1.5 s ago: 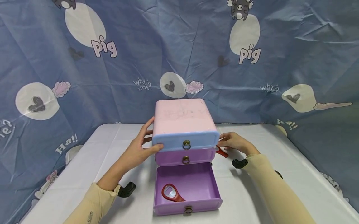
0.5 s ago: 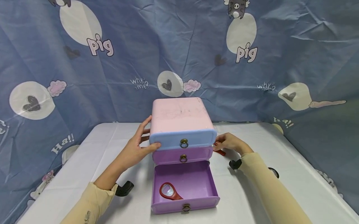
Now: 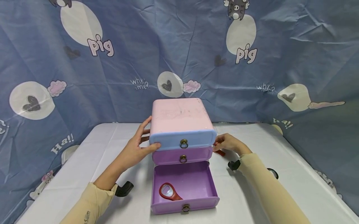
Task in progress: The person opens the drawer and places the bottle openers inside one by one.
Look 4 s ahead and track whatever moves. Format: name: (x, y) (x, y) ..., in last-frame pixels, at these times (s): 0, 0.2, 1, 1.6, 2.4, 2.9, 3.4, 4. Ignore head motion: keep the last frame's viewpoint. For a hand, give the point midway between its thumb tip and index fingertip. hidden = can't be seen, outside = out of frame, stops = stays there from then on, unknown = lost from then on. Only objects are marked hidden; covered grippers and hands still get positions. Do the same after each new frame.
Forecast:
red bottle opener: (219, 151) (220, 151) (219, 151) (220, 148) (225, 146) (228, 150) (226, 158) (221, 164)
right hand: (209, 148) (209, 147) (211, 146) (215, 145) (219, 141) (223, 145) (221, 153) (215, 159)

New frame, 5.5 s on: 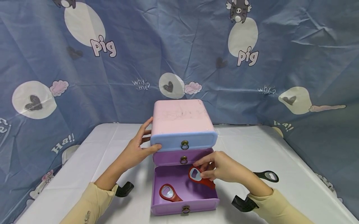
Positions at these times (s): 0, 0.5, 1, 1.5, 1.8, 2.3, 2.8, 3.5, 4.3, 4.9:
red bottle opener: (200, 178) (191, 182) (187, 185) (185, 189) stops
right hand: (193, 172) (184, 177) (179, 181) (177, 184) (177, 183) (180, 181) (195, 176) (227, 158) (253, 153) (264, 162)

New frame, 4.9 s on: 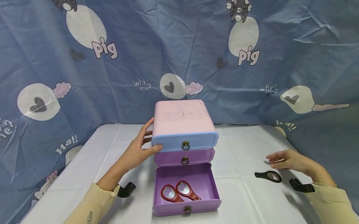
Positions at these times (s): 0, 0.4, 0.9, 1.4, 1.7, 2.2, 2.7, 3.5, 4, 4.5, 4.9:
black bottle opener: (269, 176) (269, 176) (269, 176) (268, 178) (267, 177) (260, 176) (251, 172) (244, 169) (239, 165) (230, 166) (225, 168)
right hand: (266, 162) (266, 164) (267, 169) (268, 176) (267, 178) (260, 178) (252, 175) (244, 168) (240, 163) (232, 164) (226, 165)

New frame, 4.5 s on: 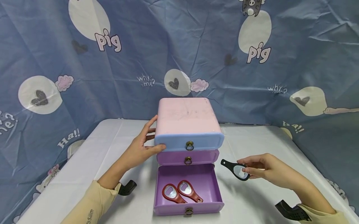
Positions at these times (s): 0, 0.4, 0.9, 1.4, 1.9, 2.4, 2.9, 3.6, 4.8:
black bottle opener: (236, 170) (230, 171) (225, 172) (218, 176) (212, 178) (207, 179) (201, 178) (199, 183) (199, 183)
right hand: (237, 167) (231, 167) (226, 169) (217, 172) (211, 174) (206, 176) (200, 177) (199, 177) outside

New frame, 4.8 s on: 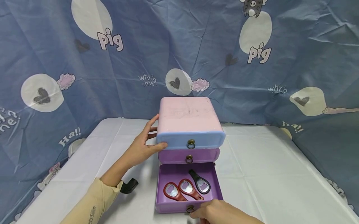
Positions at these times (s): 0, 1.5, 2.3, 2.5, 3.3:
red bottle opener: (190, 189) (190, 189) (187, 173) hidden hidden
black bottle opener: (200, 182) (200, 182) (199, 170) hidden hidden
purple drawer with ring pull: (189, 189) (189, 186) (188, 177) (188, 175) hidden
right hand: (190, 223) (190, 214) (184, 196) (183, 191) unknown

